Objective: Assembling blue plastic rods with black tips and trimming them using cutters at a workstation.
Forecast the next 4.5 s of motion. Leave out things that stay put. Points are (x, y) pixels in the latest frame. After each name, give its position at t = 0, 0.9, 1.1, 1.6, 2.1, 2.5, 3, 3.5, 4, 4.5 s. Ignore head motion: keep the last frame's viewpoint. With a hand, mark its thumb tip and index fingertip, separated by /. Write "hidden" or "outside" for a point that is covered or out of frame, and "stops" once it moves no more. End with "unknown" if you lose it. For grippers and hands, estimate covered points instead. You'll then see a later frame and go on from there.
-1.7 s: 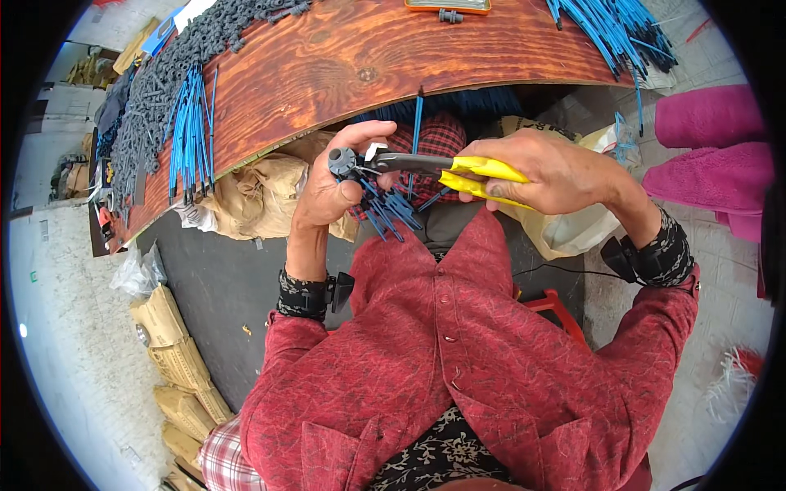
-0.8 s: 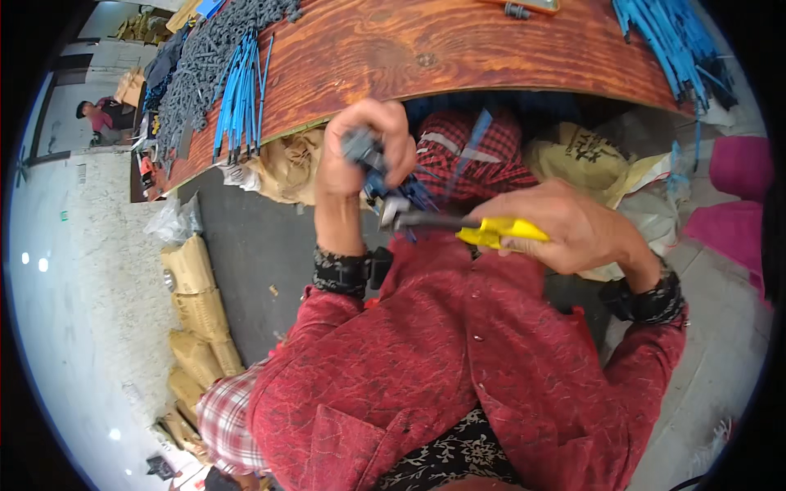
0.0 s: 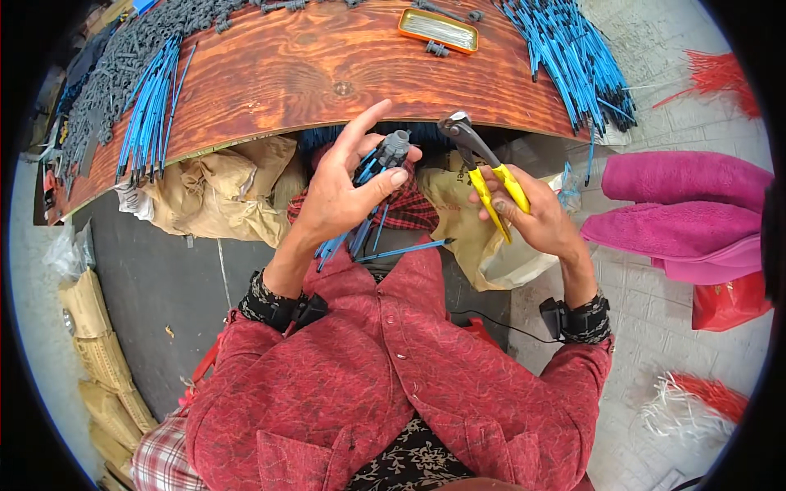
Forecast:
yellow-handled cutters: (486, 172) (433, 175) (415, 185) (399, 180) (400, 211) (399, 192) (403, 208) (397, 200) (401, 210) (393, 213)
bundle of black-tipped blue rods on a gray hub: (364, 203) (336, 205) (324, 206) (315, 205) (315, 217) (317, 204) (318, 208) (315, 210) (318, 217) (312, 220)
left hand: (406, 177)/(386, 107) (361, 167)/(373, 134) (346, 165)/(363, 137) (330, 154)/(347, 137) (319, 178)/(344, 142) (325, 161)/(342, 131) (326, 178)/(348, 143) (321, 178)/(340, 138) (319, 193)/(343, 143) (311, 195)/(339, 149)
right hand: (493, 199)/(480, 173) (463, 204)/(441, 171) (445, 215)/(418, 180) (426, 214)/(401, 177) (422, 240)/(395, 234) (416, 243)/(412, 189) (428, 260)/(422, 217) (440, 213)/(427, 238) (448, 209)/(415, 262) (441, 208)/(412, 268)

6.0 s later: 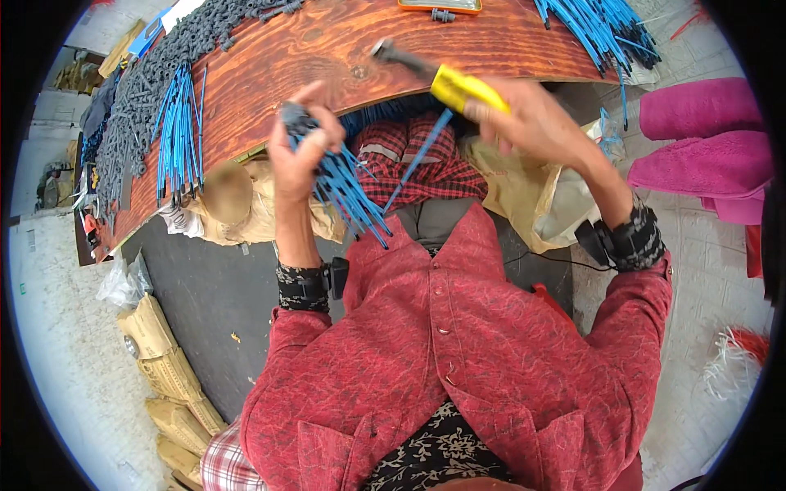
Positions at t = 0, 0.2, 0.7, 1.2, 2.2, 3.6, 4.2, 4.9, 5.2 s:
yellow-handled cutters: (442, 81) (462, 50) (503, 69) stops
bundle of black-tipped blue rods on a gray hub: (334, 172) (290, 187) (342, 197) (393, 190) (407, 201) (384, 225) stops
left hand: (325, 133)/(322, 84) (228, 165)/(225, 121) (229, 160)/(225, 145) (306, 149)/(317, 149) (350, 206)/(355, 209) (367, 239)/(364, 230) (368, 247)/(365, 236) (371, 245)/(373, 222) (372, 246)/(375, 225)
right hand: (471, 112)/(476, 107) (482, 71)/(491, 51) (421, 140)/(408, 153) (411, 185)/(406, 136) (399, 227)/(395, 190) (375, 236)/(373, 196) (378, 229)/(378, 200) stops

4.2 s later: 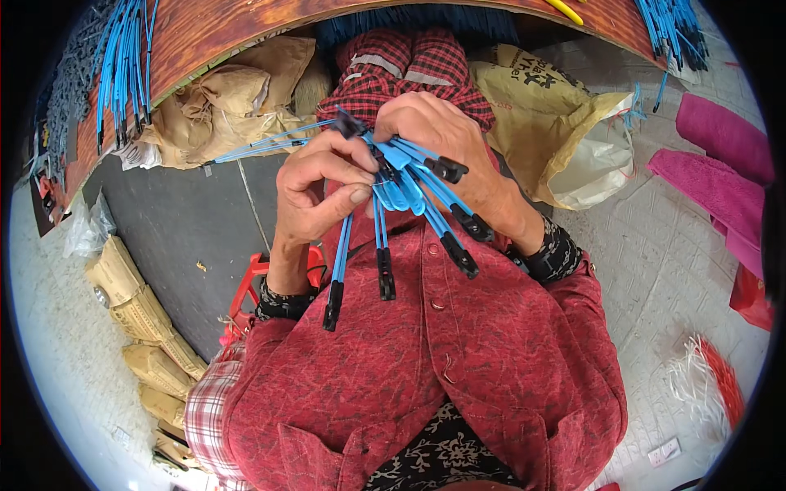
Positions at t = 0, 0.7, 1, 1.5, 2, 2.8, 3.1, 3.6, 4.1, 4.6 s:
bundle of black-tipped blue rods on a gray hub: (393, 172) (397, 173) (399, 169) (402, 164) (404, 168) (409, 165) (409, 158) (400, 150) (394, 144) (400, 136)
left hand: (368, 194)/(366, 180) (374, 193)/(376, 160) (375, 194)/(378, 163) (379, 187)/(379, 158) (380, 191)/(386, 170) (387, 185)/(381, 172) (390, 171)/(381, 160) (375, 157)/(372, 147) (363, 149)/(370, 133) (353, 165)/(368, 153)
right hand: (383, 169)/(388, 132) (382, 170)/(389, 136) (384, 167)/(388, 133) (385, 171)/(388, 129) (393, 206)/(386, 138) (411, 188)/(400, 152) (412, 183)/(403, 153) (421, 167)/(412, 146) (417, 162)/(403, 144) (419, 144)/(405, 132)

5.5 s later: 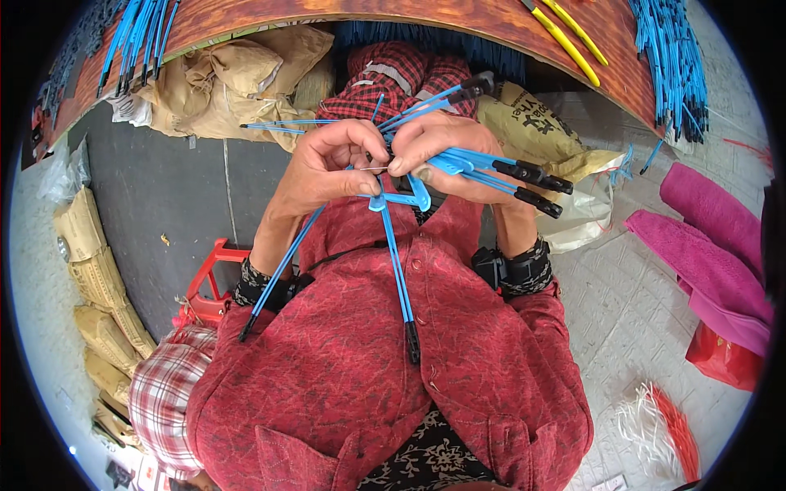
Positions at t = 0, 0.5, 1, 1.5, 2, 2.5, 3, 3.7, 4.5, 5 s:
bundle of black-tipped blue rods on a gray hub: (403, 163) (404, 154) (412, 157) (420, 152) (423, 149) (412, 148) (408, 150) (410, 145) (423, 150) (426, 158)
left hand: (375, 190)/(380, 159) (376, 178)/(377, 158) (380, 172)/(385, 131) (403, 164)/(396, 106) (390, 161)/(392, 144) (345, 149)/(347, 147) (337, 140)/(343, 138) (365, 138)/(379, 109) (411, 151)/(407, 103) (321, 141)/(325, 129)
right hand: (414, 176)/(398, 174) (421, 168)/(407, 162) (415, 168)/(397, 153) (421, 164)/(401, 141) (453, 156)/(438, 134) (470, 160)/(457, 140) (449, 161)/(430, 136) (429, 146)/(417, 132) (435, 154)/(422, 136) (483, 189)/(472, 171)

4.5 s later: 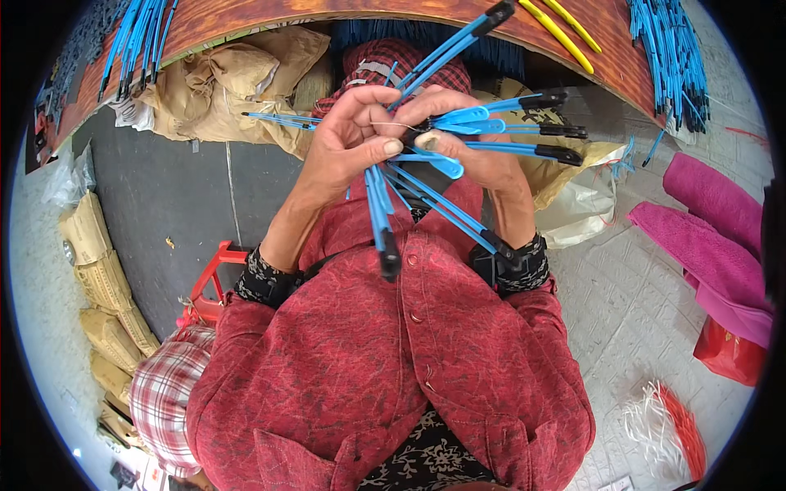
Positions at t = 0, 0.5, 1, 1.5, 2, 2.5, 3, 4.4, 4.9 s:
bundle of black-tipped blue rods on a gray hub: (411, 141) (418, 151) (427, 151) (418, 151) (413, 152) (411, 155) (393, 146) (425, 141) (409, 141)
left hand: (400, 143)/(396, 96) (316, 138)/(320, 127) (317, 121)/(321, 113) (331, 145)/(335, 122) (338, 135)/(343, 115) (332, 141)/(332, 124) (351, 127)/(352, 113) (325, 177)/(338, 156) (331, 126)/(321, 66)
right hand: (422, 144)/(409, 126) (473, 178)/(461, 160) (516, 173)/(498, 152) (492, 180)/(482, 160) (482, 188)/(465, 163) (461, 179)/(447, 158) (409, 155)/(397, 136) (450, 138)/(437, 118) (452, 135)/(440, 115)

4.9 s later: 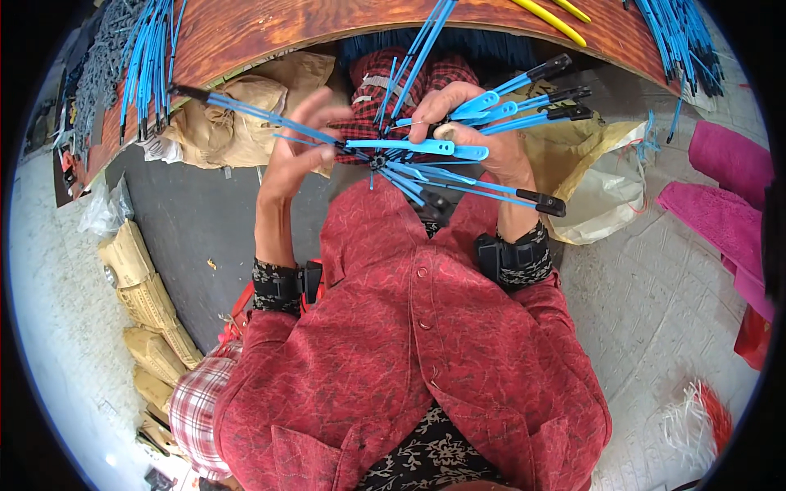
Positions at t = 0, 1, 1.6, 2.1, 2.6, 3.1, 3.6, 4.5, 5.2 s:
bundle of black-tipped blue rods on a gray hub: (405, 150) (382, 158) (370, 164) (374, 156) (374, 155) (376, 154) (377, 155) (390, 158) (376, 176)
left hand: (331, 145)/(318, 88) (337, 142)/(347, 122) (332, 152)/(334, 131) (334, 150)/(328, 135) (339, 146)/(331, 132) (346, 145)/(337, 129) (350, 145)/(339, 126) (363, 166)/(365, 149) (363, 155)/(365, 136)
right hand: (439, 137)/(425, 119) (398, 165)/(381, 153) (382, 166)/(355, 153) (383, 156)/(362, 136) (384, 150)/(371, 128) (384, 150)/(372, 126) (387, 152)/(378, 133) (405, 156)/(408, 139) (372, 180)/(383, 166)

